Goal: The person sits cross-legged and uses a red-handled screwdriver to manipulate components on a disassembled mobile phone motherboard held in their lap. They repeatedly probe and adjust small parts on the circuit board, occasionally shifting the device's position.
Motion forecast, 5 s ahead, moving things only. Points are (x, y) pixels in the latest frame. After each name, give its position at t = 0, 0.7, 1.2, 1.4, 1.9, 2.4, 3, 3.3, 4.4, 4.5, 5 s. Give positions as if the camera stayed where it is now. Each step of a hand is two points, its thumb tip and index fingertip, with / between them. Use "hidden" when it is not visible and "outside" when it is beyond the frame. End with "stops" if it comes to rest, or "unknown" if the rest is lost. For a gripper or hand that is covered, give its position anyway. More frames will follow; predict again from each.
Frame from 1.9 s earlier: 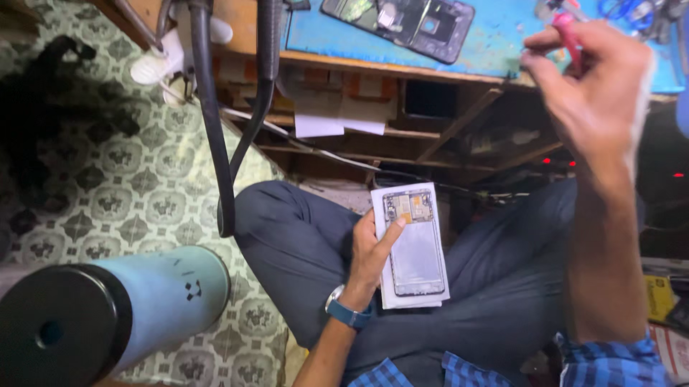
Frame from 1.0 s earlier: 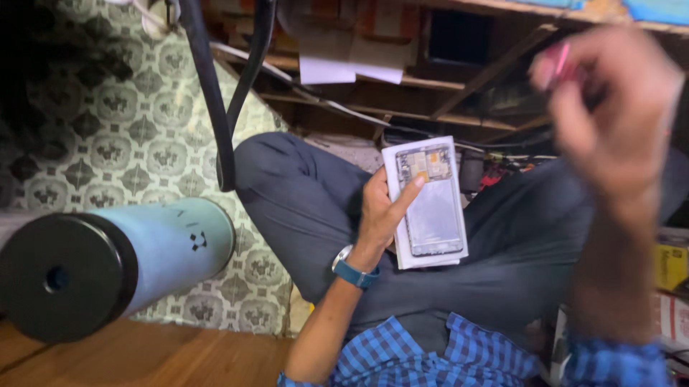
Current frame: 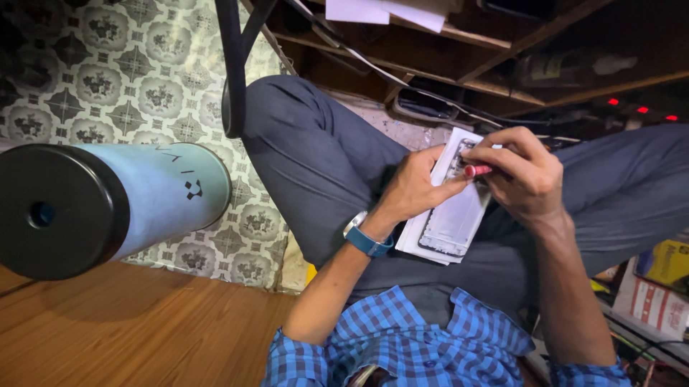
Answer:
red-handled screwdriver: (479, 170) (510, 146) (540, 143) (541, 141) (530, 148) stops
left hand: (470, 180)/(468, 158) (470, 177)/(470, 160) (472, 175)/(472, 157) (474, 175)/(475, 153) (471, 177)/(470, 156) (473, 177)/(471, 156) (472, 176)/(471, 157) (472, 177)/(471, 156) (461, 155)/(467, 157) (459, 156)/(464, 158) (453, 154)/(467, 158)
right hand: (478, 162)/(470, 151) (498, 156)/(502, 142) (523, 149)/(600, 129) (510, 153)/(609, 140) (499, 154)/(586, 140) stops

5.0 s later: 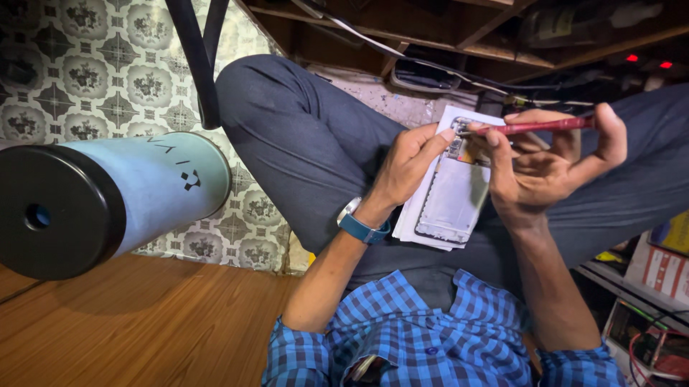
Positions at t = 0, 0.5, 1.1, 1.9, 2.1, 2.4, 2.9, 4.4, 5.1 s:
disassembled phone with white paper backing: (452, 181) (453, 182) (449, 184) (443, 167) (435, 169) (441, 173) (444, 172) (440, 148) (441, 148)
red-handled screwdriver: (531, 127) (525, 128) (492, 136) (427, 101) (414, 93) (422, 100) (431, 96) outside (519, 128)
left hand: (447, 134)/(463, 137) (447, 134)/(461, 140) (442, 132)/(449, 139) (414, 119)/(427, 121) (395, 112)/(407, 116) (410, 127)/(417, 118) (406, 123)/(420, 120) (437, 120)/(430, 103) (435, 123)/(429, 104)
right hand: (498, 128)/(593, 117) (492, 130)/(585, 112) (471, 142)/(514, 132) (429, 125)/(434, 67) (410, 119)/(413, 55) (421, 121)/(423, 67) (424, 121)/(442, 61) outside (478, 115)/(482, 109)

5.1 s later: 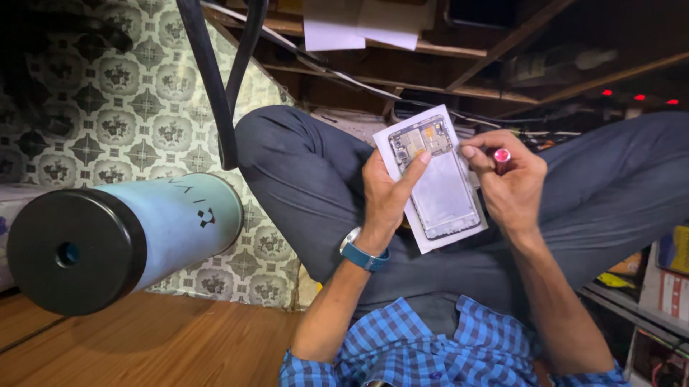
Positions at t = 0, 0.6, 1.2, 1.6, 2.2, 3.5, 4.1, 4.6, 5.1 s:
red-handled screwdriver: (502, 159) (484, 181) (519, 154) (503, 138) (535, 143) (507, 139) (478, 132) (469, 134) (464, 140)
left hand: (425, 157)/(419, 140) (431, 160)/(421, 145) (442, 169)/(421, 141) (430, 158)/(425, 139) (424, 151)/(423, 134) stops
right hand: (464, 149)/(467, 143) (463, 150)/(463, 145) (466, 154)/(470, 147) (466, 156)/(466, 153) (505, 139)/(555, 116) (488, 140)/(562, 128) (453, 144)/(502, 112) (453, 146)/(501, 112) (449, 148)/(497, 118)

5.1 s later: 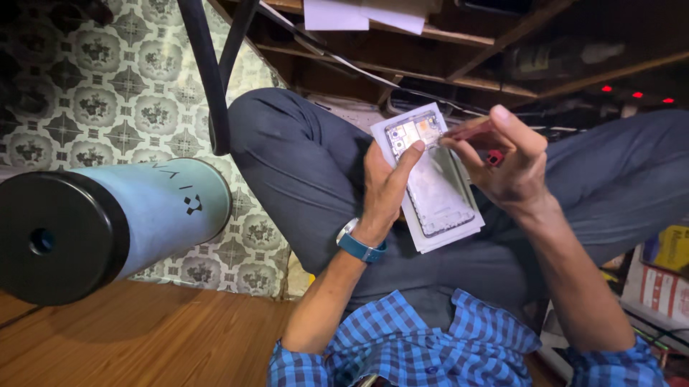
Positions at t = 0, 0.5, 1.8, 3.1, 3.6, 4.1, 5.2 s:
disassembled phone with white paper backing: (428, 175) (431, 172) (442, 170) (438, 178) (436, 175) stops
red-handled screwdriver: (467, 131) (471, 133) (488, 174) (483, 164) (517, 132) (503, 142) (509, 151)
left hand: (419, 144)/(415, 127) (419, 143)/(416, 125) (437, 150)/(437, 135) (439, 155)/(435, 137) (433, 150)/(429, 133) (434, 149)/(431, 133) (434, 149)/(434, 138)
right hand: (449, 140)/(504, 108) (450, 138)/(501, 112) (488, 144)/(486, 141) (472, 154)/(478, 142) (496, 146)/(578, 126) (480, 147)/(553, 133) (487, 149)/(564, 147)

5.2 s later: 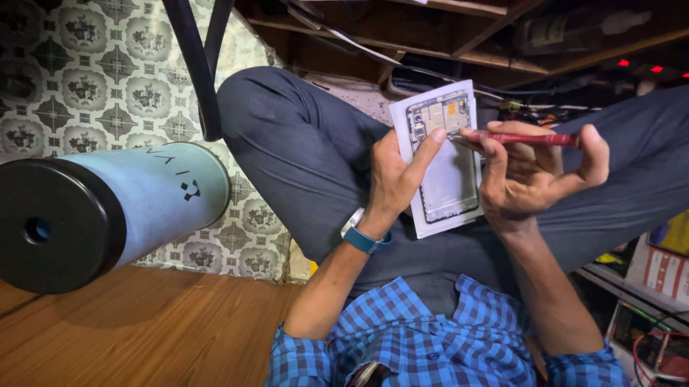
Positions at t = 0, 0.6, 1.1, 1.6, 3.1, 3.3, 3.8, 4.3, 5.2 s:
red-handled screwdriver: (520, 139) (478, 130) (470, 120) (475, 119) (452, 144) (513, 108) (535, 99) (532, 99) (522, 109)
left hand: (439, 135)/(440, 124) (433, 135)/(435, 123) (427, 132)/(432, 124) (426, 131)/(430, 126) (419, 131)/(420, 120) (416, 127)/(416, 113) (438, 129)/(432, 111) (427, 127)/(426, 113) (409, 125)/(425, 117)
right hand: (496, 136)/(582, 135) (454, 138)/(507, 116) (448, 135)/(506, 96) (445, 136)/(497, 95) (448, 147)/(452, 128) (486, 119)/(563, 94) (494, 121)/(608, 72) (487, 118)/(594, 76) (481, 125)/(583, 88)

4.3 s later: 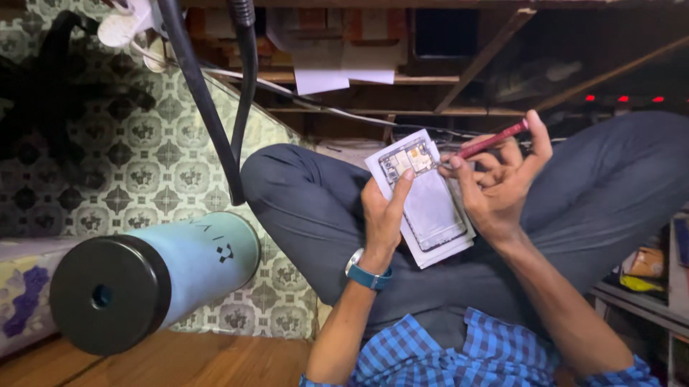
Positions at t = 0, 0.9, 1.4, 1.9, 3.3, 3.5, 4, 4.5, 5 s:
disassembled phone with white paper backing: (422, 198) (421, 201) (418, 198) (423, 198) (435, 214) (437, 209) (441, 206) (446, 210) (433, 188)
red-handled screwdriver: (488, 143) (478, 152) (453, 178) (540, 127) (462, 166) (464, 165) (469, 163) (473, 162) (488, 159)
left hand: (409, 173)/(409, 162) (394, 173)/(409, 165) (391, 177)/(406, 167) (399, 176)/(410, 179) (411, 179)/(415, 178) (404, 179)/(414, 174) (406, 182)/(418, 167) (404, 181)/(419, 168) (419, 186)/(422, 171)
right hand: (457, 161)/(529, 121) (452, 167)/(516, 132) (445, 175)/(480, 180) (526, 153)/(534, 122) (433, 188)/(434, 174) (436, 184)/(435, 172) (440, 178)/(438, 166) (440, 181)/(442, 170) (450, 174)/(457, 164)

